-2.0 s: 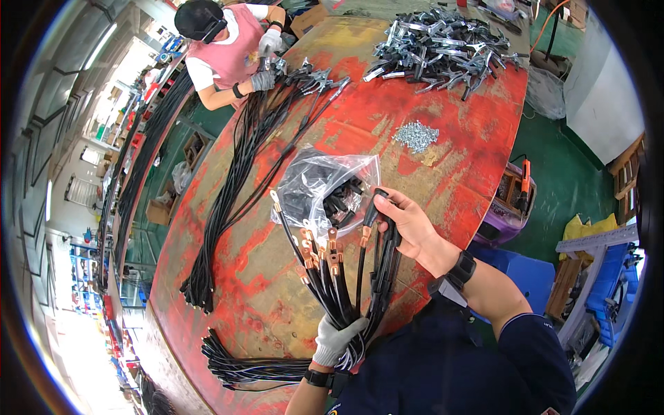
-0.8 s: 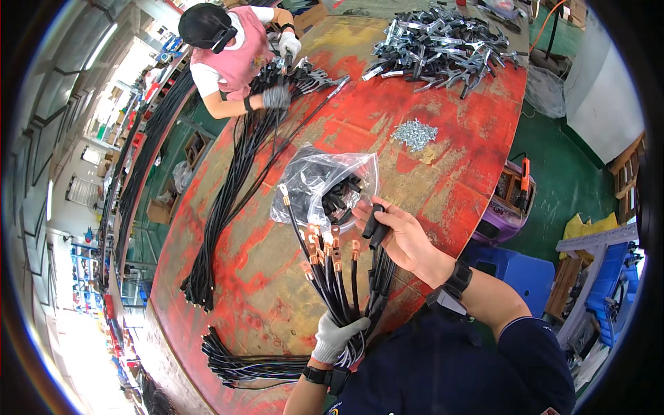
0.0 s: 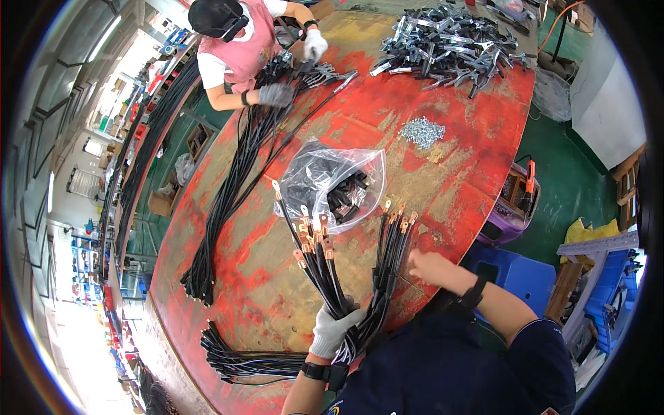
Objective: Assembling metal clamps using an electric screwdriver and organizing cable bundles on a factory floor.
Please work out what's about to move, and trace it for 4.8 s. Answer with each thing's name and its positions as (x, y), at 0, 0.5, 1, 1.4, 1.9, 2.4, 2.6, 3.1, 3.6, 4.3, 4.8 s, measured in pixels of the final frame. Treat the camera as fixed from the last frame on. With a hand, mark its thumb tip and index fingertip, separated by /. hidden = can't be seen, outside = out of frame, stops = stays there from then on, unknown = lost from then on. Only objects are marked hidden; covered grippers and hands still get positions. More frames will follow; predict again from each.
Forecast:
handful of black rubber sleeves: (385, 213) (386, 206) (375, 216) (387, 227) hidden hidden hidden hidden hidden hidden hidden
handful of black rubber sleeves: hidden hidden hidden hidden hidden hidden hidden hidden (367, 172) (360, 204) (366, 201)
left hand: (363, 312)/(352, 303) (367, 323)/(365, 318) (373, 324)/(368, 319) (376, 320)/(371, 315) (361, 311)/(353, 306) (363, 311)/(356, 308) (364, 307)/(356, 305) (365, 306)/(358, 303) (362, 306)/(356, 302) (363, 306)/(355, 301) (361, 312)/(350, 303)
right hand: (413, 272)/(415, 262) (392, 194)/(390, 171) (377, 208)/(377, 166) (388, 225)/(388, 206) (417, 307)/(432, 295) (362, 188)/(361, 187) (363, 182)/(364, 181) (376, 184)/(374, 185) (363, 181)/(362, 177) (360, 210)/(360, 204) (367, 207)/(367, 198)

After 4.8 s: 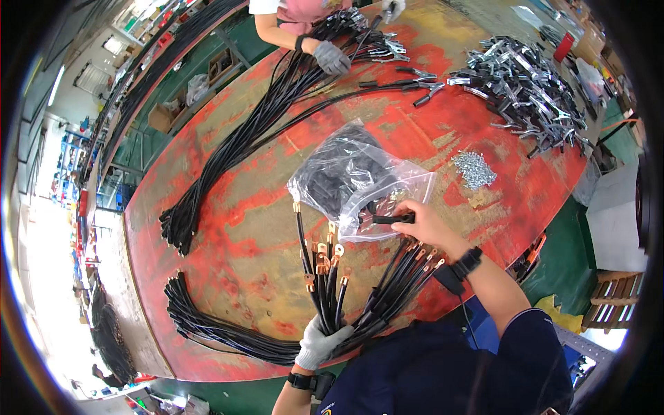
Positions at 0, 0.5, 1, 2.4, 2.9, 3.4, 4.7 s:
black cable bundle with copper lugs: (332, 335) (342, 343) (343, 348) (336, 338) (339, 342) stops
clear plastic bag of black sleeves: (354, 183) (367, 194) stops
handful of black rubber sleeves: (396, 219) (438, 280) (431, 294) (428, 301) (417, 265) (439, 269) (435, 270)
left hand: (350, 329)/(340, 315) (359, 341)/(354, 329) (362, 349)/(357, 337) (350, 334)/(350, 322) (356, 343)/(355, 331) (357, 342)/(356, 330) (352, 339)/(353, 336)
right hand: (395, 227)/(397, 216) (431, 280)/(430, 262) (428, 294)/(426, 272) (414, 296)/(410, 286) (417, 257)/(414, 238) (423, 274)/(429, 249) (446, 263)/(441, 236)

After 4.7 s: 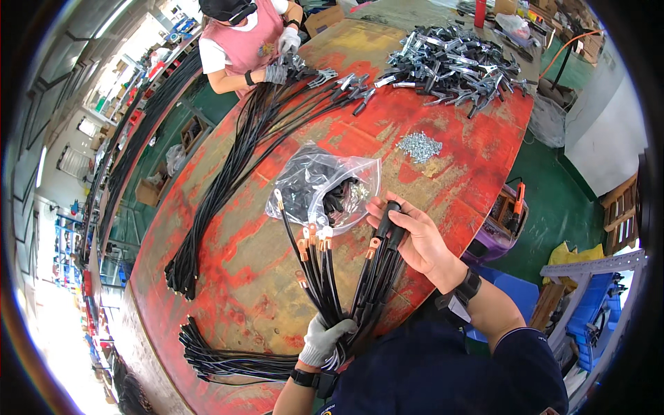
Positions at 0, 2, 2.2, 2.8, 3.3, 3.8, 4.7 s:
handful of black rubber sleeves: (390, 223) (371, 258) hidden hidden hidden hidden hidden
handful of black rubber sleeves: hidden hidden hidden hidden (345, 223) (353, 215) (367, 199)
left hand: (350, 323)/(351, 321) (357, 324)/(350, 318) (348, 312)/(341, 307) (345, 315)/(339, 312) (343, 307)/(339, 305) stops
right hand: (393, 211)/(385, 194) (362, 270)/(346, 248) (376, 321)/(382, 314) (337, 216)/(341, 208) (346, 230)/(338, 217) (345, 203)/(345, 202) (365, 195)/(361, 198)

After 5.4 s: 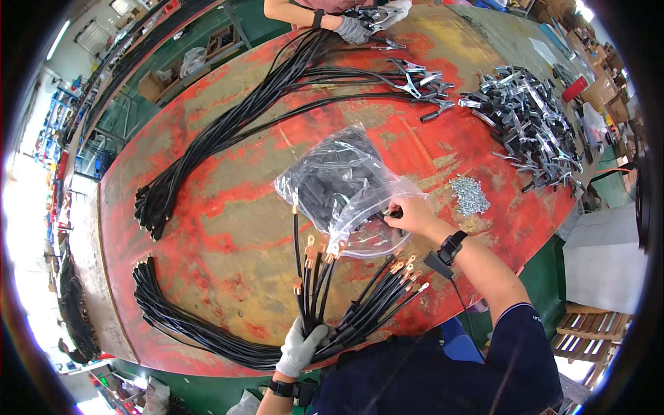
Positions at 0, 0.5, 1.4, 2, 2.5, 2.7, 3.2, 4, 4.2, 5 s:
black cable bundle with copper lugs: (312, 340) (309, 342) (309, 347) (314, 358) (313, 355) (315, 353) (311, 347) (314, 352) stops
handful of black rubber sleeves: (394, 213) (395, 208) (414, 246) (433, 313) (428, 317) (418, 304) (388, 327) (423, 295) (415, 308) (425, 282)
left hand: (324, 328)/(320, 323) (322, 332)/(316, 327) (325, 341)/(319, 331) (330, 357)/(329, 353) (330, 356)/(332, 347) (332, 356)/(333, 346) (327, 335)/(327, 330) (330, 349)/(332, 345) (331, 348)/(331, 341) (330, 347)/(333, 347)
right hand: (386, 222)/(388, 204) (384, 214)/(389, 205) (400, 249)/(398, 247) (454, 286)/(437, 292) (427, 292)/(405, 297) (410, 289)/(397, 288) (378, 345)/(372, 326) (441, 272)/(431, 271) (424, 291)/(424, 277) (437, 266)/(429, 256)

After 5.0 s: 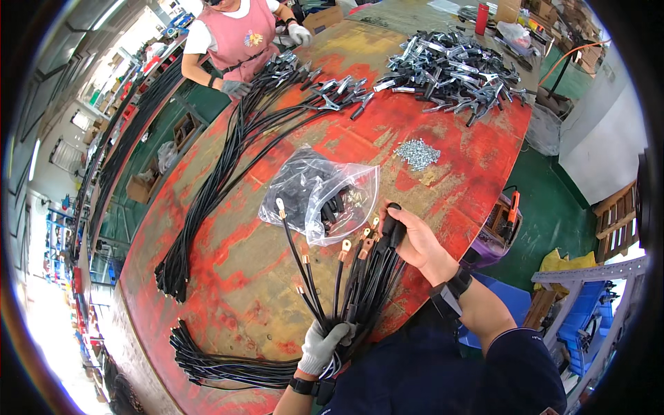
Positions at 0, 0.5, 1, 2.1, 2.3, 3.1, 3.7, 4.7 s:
handful of black rubber sleeves: (392, 227) (393, 219) (371, 262) (382, 312) (396, 259) (369, 281) (390, 246) (409, 255)
left hand: (343, 325)/(348, 325) (345, 326)/(349, 325) (347, 324)/(350, 323) (332, 319)/(332, 312) (343, 325)/(345, 318) (350, 323)/(352, 318) stops
right hand: (392, 208)/(384, 205) (397, 197)/(388, 193) (371, 247)/(366, 237) (369, 301)/(367, 292) (386, 255)/(376, 249) (357, 292)/(350, 272) (389, 245)/(388, 220) (414, 255)/(409, 235)

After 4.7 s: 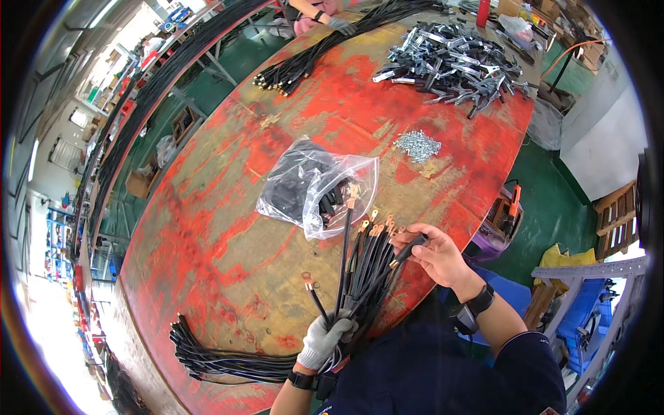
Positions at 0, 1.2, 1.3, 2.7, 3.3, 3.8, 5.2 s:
pair of black rubber sleeves: hidden hidden hidden (399, 205) (384, 243) (373, 229) hidden
left hand: (345, 321)/(348, 316) (329, 322)/(331, 315) (329, 321)/(332, 315) (346, 322)/(350, 315) (346, 306)/(343, 299) (349, 308)/(348, 298) (357, 332)/(351, 324)
right hand: (414, 249)/(409, 229) (346, 201)/(338, 187) (346, 201)/(338, 188) (393, 217)/(386, 202) (380, 251)/(375, 245) (382, 219)/(372, 215) (356, 324)/(367, 317)

